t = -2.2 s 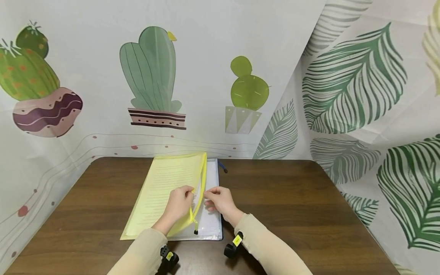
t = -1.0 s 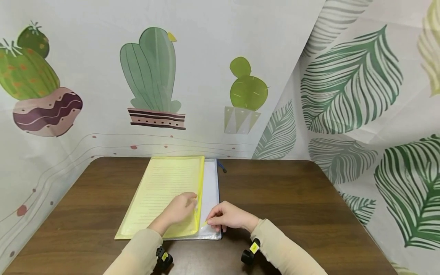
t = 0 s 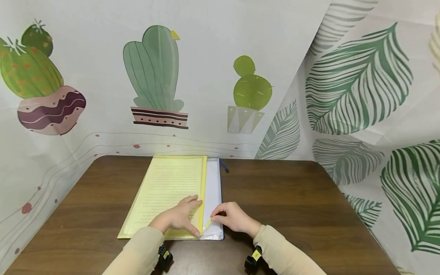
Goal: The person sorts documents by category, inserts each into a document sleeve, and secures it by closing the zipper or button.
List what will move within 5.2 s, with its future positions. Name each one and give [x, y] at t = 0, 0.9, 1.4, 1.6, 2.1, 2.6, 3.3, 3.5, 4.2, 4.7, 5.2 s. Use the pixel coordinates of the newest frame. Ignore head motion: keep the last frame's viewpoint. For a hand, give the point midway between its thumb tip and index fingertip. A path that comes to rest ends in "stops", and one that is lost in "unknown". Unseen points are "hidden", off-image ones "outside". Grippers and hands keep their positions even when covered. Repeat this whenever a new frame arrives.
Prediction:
right hand: [212, 220] [212, 212] [211, 211] [211, 211] [213, 207] [213, 203] [213, 200] [213, 199] [212, 196] [211, 193] [211, 190]

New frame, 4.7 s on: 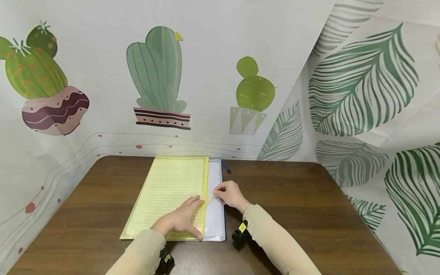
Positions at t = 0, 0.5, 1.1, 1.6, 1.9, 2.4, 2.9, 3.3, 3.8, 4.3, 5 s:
left hand: [204, 219] [204, 219] [204, 218] [204, 221] [204, 223] [204, 228] unknown

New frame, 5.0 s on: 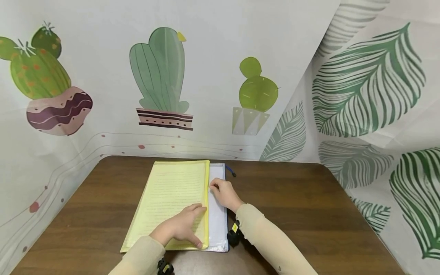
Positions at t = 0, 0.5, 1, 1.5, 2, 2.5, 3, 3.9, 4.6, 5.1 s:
right hand: [210, 188] [211, 185] [211, 182] [211, 178] [211, 175] [211, 169] [210, 165] [210, 157] [214, 175] [217, 196]

